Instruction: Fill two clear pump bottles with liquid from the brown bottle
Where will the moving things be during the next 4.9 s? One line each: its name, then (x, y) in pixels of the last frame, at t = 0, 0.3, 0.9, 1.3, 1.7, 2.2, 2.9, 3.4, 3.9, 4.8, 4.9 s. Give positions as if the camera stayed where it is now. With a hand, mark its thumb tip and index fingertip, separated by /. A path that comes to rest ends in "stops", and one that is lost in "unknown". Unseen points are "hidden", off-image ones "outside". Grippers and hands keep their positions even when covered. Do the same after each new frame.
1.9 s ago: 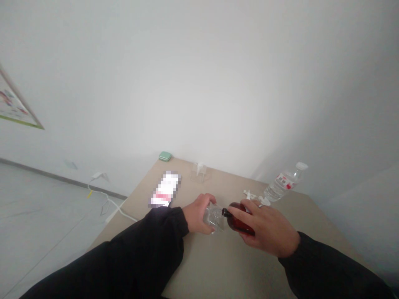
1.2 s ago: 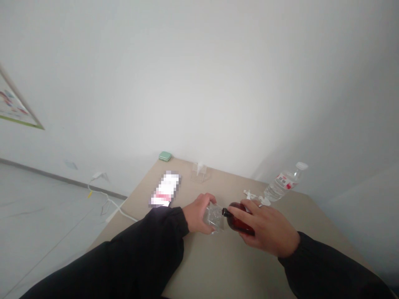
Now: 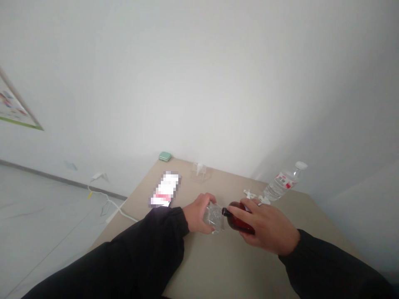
brown bottle: (239, 217) (240, 217) (240, 218) (240, 218) (240, 218) (240, 218) (246, 215) (238, 208) (242, 209) stops
clear square bottle: (214, 217) (214, 216) (214, 217) (214, 217) (214, 217) (214, 217) (213, 209) (210, 197) (210, 197) (213, 199) (213, 199)
left hand: (212, 231)/(215, 204) (212, 231)/(215, 204) (212, 230)/(215, 204) (213, 230)/(215, 205) (212, 229)/(215, 204) (212, 230)/(215, 204) (212, 219)/(212, 196) (210, 207)/(209, 188) (210, 202)/(208, 186) (211, 203)/(213, 190) (211, 205)/(211, 187)
right hand: (246, 229)/(229, 209) (246, 227)/(228, 209) (246, 228)/(228, 209) (246, 229)/(228, 209) (246, 229)/(228, 209) (245, 228)/(228, 209) (241, 217)/(248, 195) (237, 211)/(249, 197) (257, 208)/(257, 192) (260, 206)/(257, 201) (257, 209)/(256, 205)

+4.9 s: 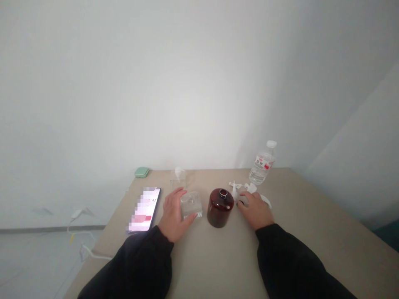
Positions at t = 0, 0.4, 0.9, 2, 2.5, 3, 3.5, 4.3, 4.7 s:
clear square bottle: (191, 205) (191, 204) (191, 204) (192, 210) (196, 229) (182, 211) (180, 216) (181, 224) (176, 263)
crumpled white tissue: (261, 195) (261, 195) (261, 195) (254, 192) (239, 210) (192, 197) (189, 215) (193, 221) (190, 242)
left hand: (192, 211)/(186, 192) (192, 211)/(184, 191) (194, 212)/(185, 193) (194, 218)/(187, 194) (198, 241)/(196, 207) (184, 218)/(184, 196) (186, 227)/(182, 198) (188, 236)/(184, 203) (164, 281)/(188, 205)
right hand: (241, 199)/(240, 195) (240, 203)/(241, 204) (241, 202)/(243, 199) (254, 197)/(250, 190) (254, 219)/(247, 216) (184, 213)/(181, 211) (191, 217)/(183, 213) (187, 225)/(180, 220) (187, 253)/(173, 238)

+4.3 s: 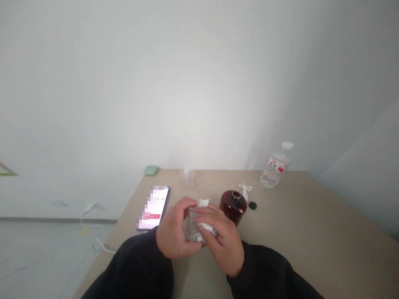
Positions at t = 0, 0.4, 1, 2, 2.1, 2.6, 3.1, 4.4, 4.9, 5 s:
brown bottle: (233, 207) (233, 207) (233, 207) (233, 207) (233, 207) (232, 211) (234, 216) (243, 286) (244, 279) (244, 278)
clear square bottle: (193, 225) (189, 267) (193, 224) (198, 201) stops
crumpled white tissue: (205, 223) (204, 246) (204, 221) (193, 282) (193, 279) (266, 273) (267, 224) (246, 226) (242, 269) (251, 257)
left hand: (200, 239)/(195, 204) (178, 285)/(200, 206) (201, 239)/(191, 196) (201, 209)/(191, 188) (201, 208)/(193, 185) (242, 234)/(216, 193) (244, 235)/(232, 201) outside/(271, 262) unknown
right hand: (199, 227)/(192, 222) (201, 257)/(186, 241) (199, 225)/(192, 214) (190, 259)/(183, 262) (188, 257)/(183, 260) (272, 251)/(261, 251) (279, 212)/(273, 208) outside/(232, 243) outside unknown

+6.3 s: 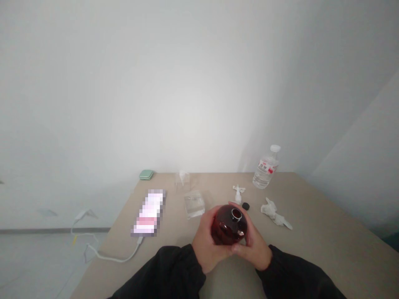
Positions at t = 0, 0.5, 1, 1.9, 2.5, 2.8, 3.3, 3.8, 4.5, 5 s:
brown bottle: (228, 226) (236, 200) (213, 177) (218, 176) stops
white pump head: (238, 196) (238, 196) (238, 196) (238, 196) (238, 196) (238, 196) (238, 196) (239, 197) (238, 192) (239, 187)
left hand: (241, 251)/(225, 208) (198, 211)/(194, 189) (196, 209)/(197, 192) (196, 209)/(197, 193) (194, 211)/(196, 190) (188, 216)/(188, 188) (192, 212)/(189, 188) (194, 213)/(189, 190) (195, 213)/(190, 191) (195, 214)/(192, 192)
right hand: (234, 247)/(229, 204) (231, 200)/(241, 181) (208, 175)/(218, 165) (213, 175)/(224, 166) (209, 187)/(208, 177) (194, 200)/(191, 195) (194, 199)/(190, 191) (248, 193)/(238, 191) (243, 193)/(236, 189) (235, 189)/(236, 185)

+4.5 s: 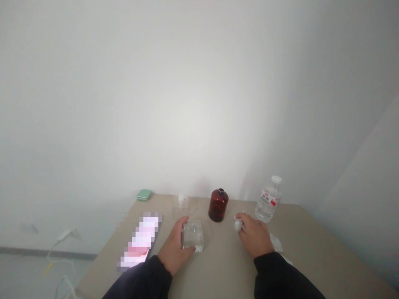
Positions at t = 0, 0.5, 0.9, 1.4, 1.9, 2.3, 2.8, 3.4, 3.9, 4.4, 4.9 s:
clear square bottle: (193, 237) (193, 236) (200, 242) (201, 243) (200, 242) (199, 243) (200, 244) stops
white pump head: (238, 224) (240, 219) (224, 221) (209, 222) (203, 227) (202, 230) stops
left hand: (190, 247)/(187, 219) (190, 249)/(189, 221) (197, 256)/(195, 222) (199, 257)/(197, 222) (200, 257)/(198, 222) (200, 256)/(199, 222) (200, 257)/(204, 221) stops
right hand: (244, 227)/(236, 220) (235, 221)/(236, 216) (219, 225)/(218, 216) (206, 229)/(205, 221) (202, 233)/(199, 225) stops

